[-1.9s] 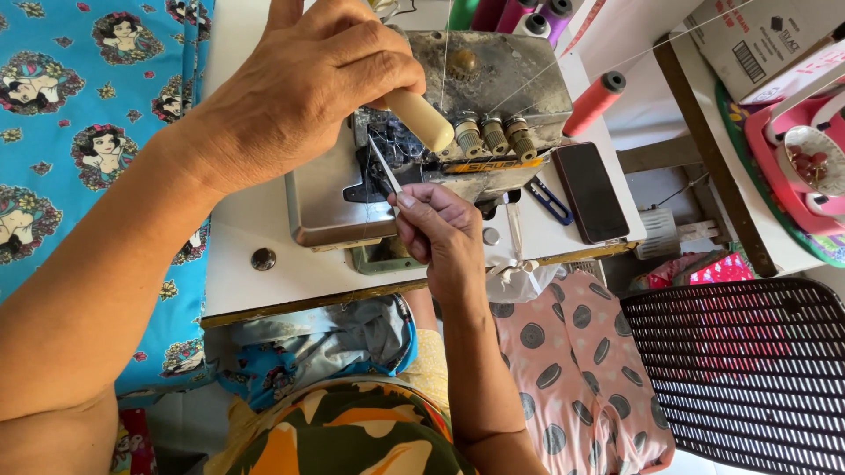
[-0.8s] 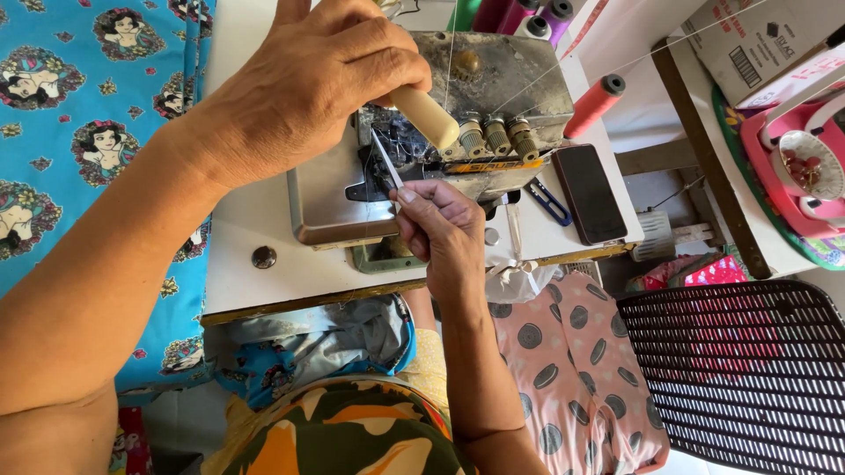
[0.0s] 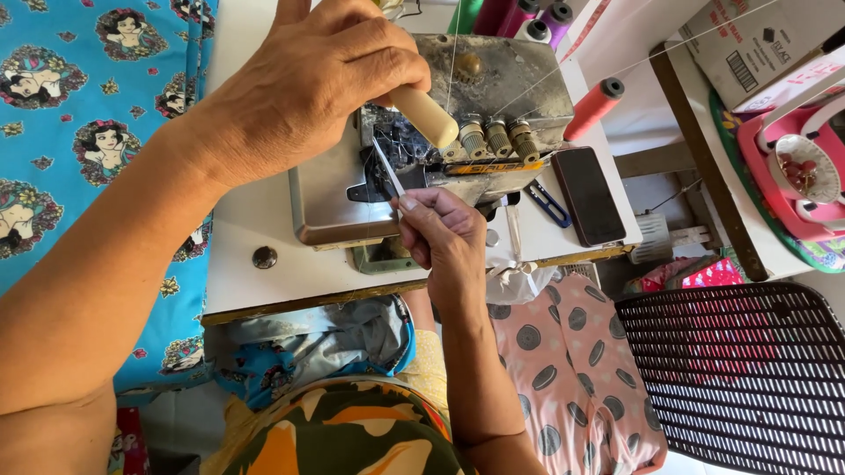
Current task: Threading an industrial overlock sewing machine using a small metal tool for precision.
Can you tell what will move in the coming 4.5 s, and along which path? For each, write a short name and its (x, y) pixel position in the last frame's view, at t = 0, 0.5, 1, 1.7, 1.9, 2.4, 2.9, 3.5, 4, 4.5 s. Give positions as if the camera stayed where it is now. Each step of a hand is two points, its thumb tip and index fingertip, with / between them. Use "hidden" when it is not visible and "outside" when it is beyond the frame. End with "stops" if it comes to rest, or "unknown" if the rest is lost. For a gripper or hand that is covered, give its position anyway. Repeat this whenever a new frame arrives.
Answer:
metal tweezers: (391, 174) (395, 170) (395, 166) (395, 170) (395, 169) (396, 169) (395, 170) (384, 229) (457, 297) (441, 270)
cream gooseneck lamp: (421, 112) (425, 111) (426, 112) (428, 112) (428, 112) (429, 112) (427, 113) (420, 109) (406, 115) (397, 133)
left hand: (364, 65)/(417, 80) (392, 62)/(411, 85) (387, 60)/(410, 85) (398, 66)/(413, 84) (394, 64)/(415, 87) (395, 60)/(416, 83) (392, 62)/(413, 85) (382, 66)/(404, 83) (351, 64)/(397, 86) (364, 86)/(399, 97)
right hand: (405, 197)/(389, 205) (407, 193)/(396, 200) (407, 187)/(396, 198) (410, 194)/(394, 203) (407, 191)/(396, 202) (412, 191)/(396, 203) (408, 188)/(397, 202) (405, 248)/(394, 243) (500, 397)/(438, 280) (412, 257)/(426, 242)

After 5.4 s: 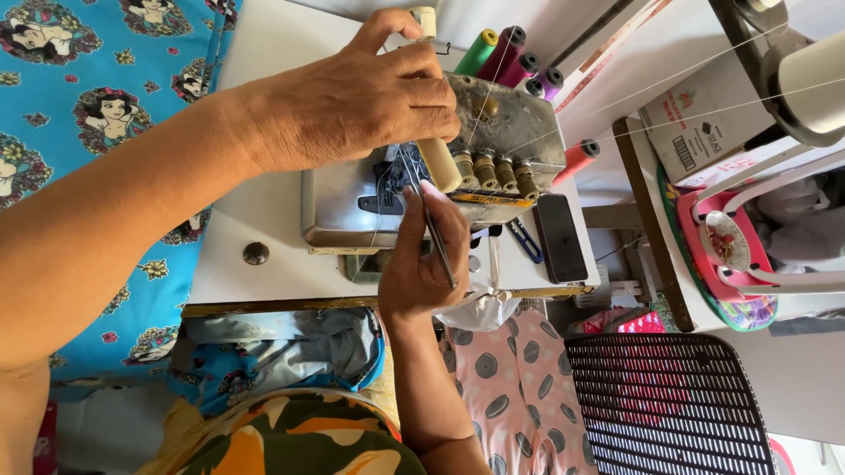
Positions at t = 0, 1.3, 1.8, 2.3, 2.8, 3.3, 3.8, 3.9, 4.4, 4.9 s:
metal tweezers: (430, 224) (429, 211) (421, 208) (419, 184) (452, 210) (470, 241) (500, 269) (499, 275) (503, 292) (481, 279)
cream gooseneck lamp: (434, 153) (436, 149) (438, 148) (442, 140) (439, 144) (436, 161) (466, 155) stops
left hand: (413, 106)/(447, 124) (411, 107)/(450, 117) (422, 93)/(453, 114) (419, 103)/(444, 110) (420, 103)/(446, 116) (426, 136)/(455, 132) (423, 176)/(417, 170) (418, 194)/(415, 199) (429, 200)/(426, 203) (424, 201)/(425, 204)
right hand: (415, 199)/(429, 199) (417, 186)/(420, 183) (407, 179)/(416, 176) (412, 158)/(410, 155) (440, 191)/(444, 192) (444, 231)/(467, 231) (489, 268)/(500, 268) (495, 277)/(501, 273) (495, 289)/(502, 282) (471, 281)/(481, 276)

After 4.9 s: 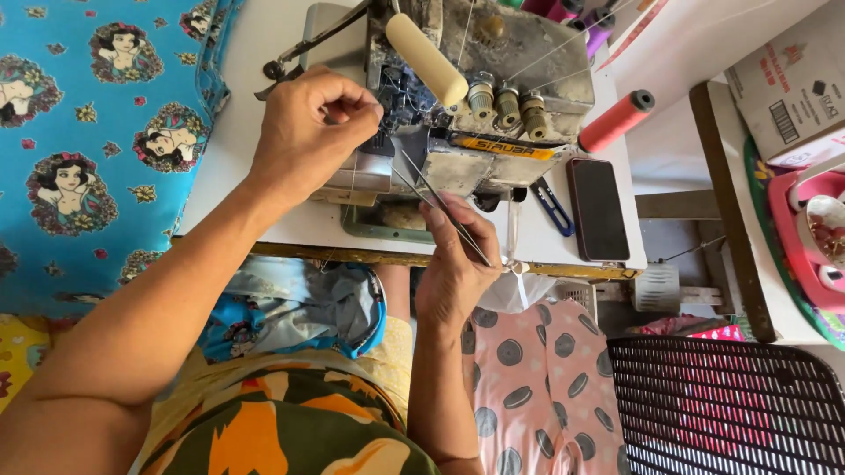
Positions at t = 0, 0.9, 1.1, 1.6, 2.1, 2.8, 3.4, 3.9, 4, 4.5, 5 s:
metal tweezers: (448, 215) (404, 155) (397, 136) (389, 106) (403, 109) (409, 124) (403, 126) (401, 123) stops
left hand: (377, 113)/(379, 117) (366, 100)/(364, 98) (363, 94)/(363, 94) (369, 93)/(369, 90) (382, 100)/(377, 99) (375, 87)/(372, 91) stops
right hand: (435, 217)/(448, 212) (409, 176)/(403, 167) (401, 160)/(395, 155) (398, 125)/(382, 135) (410, 130)/(396, 138) (417, 146)/(408, 139) (408, 142)/(400, 134) (406, 140)/(399, 130) (408, 138)/(398, 129) (405, 132)/(399, 125) (403, 131)/(390, 127)

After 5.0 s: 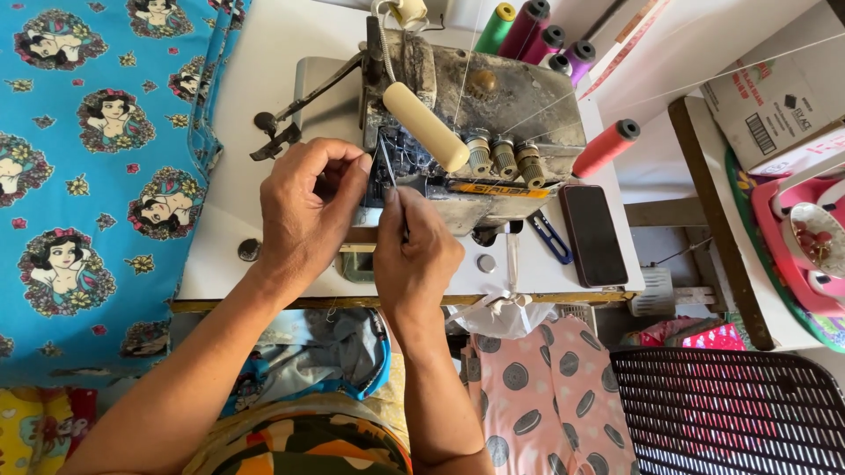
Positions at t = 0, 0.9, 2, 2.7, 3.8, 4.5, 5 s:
right hand: (399, 196)/(386, 193) (397, 193)/(391, 192) (393, 177)/(396, 168) (396, 182)/(397, 179) (400, 201)/(391, 199) stops

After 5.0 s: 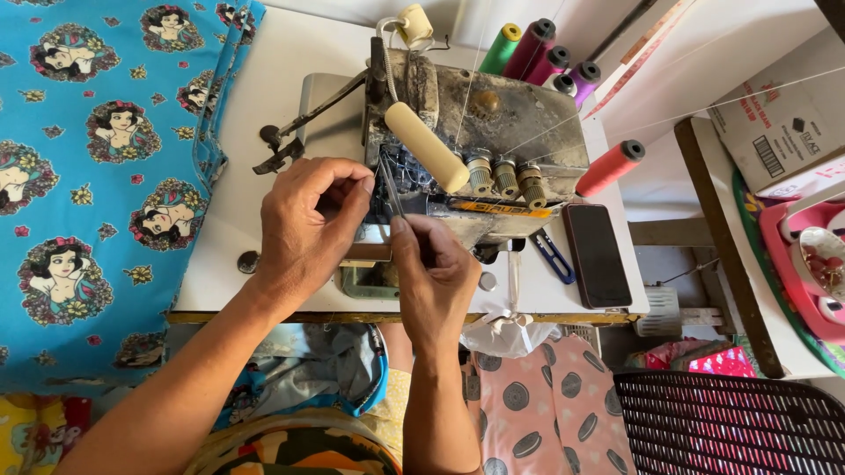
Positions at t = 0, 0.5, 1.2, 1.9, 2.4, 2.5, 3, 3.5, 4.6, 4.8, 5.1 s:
right hand: (403, 222)/(394, 220) (402, 219)/(392, 218) (401, 217)/(388, 218) (396, 218)/(384, 218) (397, 215)/(384, 220) (399, 212)/(385, 222) (395, 216)/(382, 221) (397, 220)/(384, 225) (393, 213)/(377, 228) stops

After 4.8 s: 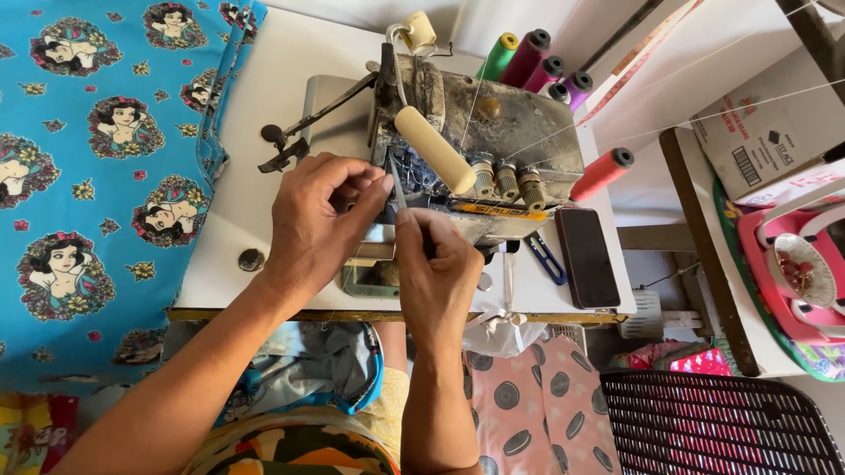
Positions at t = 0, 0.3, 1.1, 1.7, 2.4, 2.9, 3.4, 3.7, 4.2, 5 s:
metal tweezers: (399, 191) (393, 196) (418, 254) (497, 282) (492, 240) (467, 225) (437, 206) (433, 188) (427, 175) (419, 176)
cream gooseneck lamp: (434, 150) (434, 150) (431, 158) (393, 194) (381, 189) (401, 195) (382, 194) (375, 194) (361, 193) (363, 191)
left hand: (386, 181)/(379, 180) (378, 177)/(375, 180) (411, 170)/(445, 141) (404, 206)/(432, 183) (391, 196)/(415, 174) (410, 187)/(426, 171) (391, 188)/(404, 167) (378, 189)/(393, 168) (360, 192)/(370, 170) (356, 189)/(368, 170)
right hand: (404, 212)/(389, 226) (403, 219)/(388, 225) (444, 306)/(433, 279) (478, 272)/(488, 245) (473, 233)/(477, 210) (444, 204)/(451, 188) (416, 170)/(422, 159) (411, 160)/(409, 152) (394, 153)/(392, 148) (390, 153)/(388, 145)

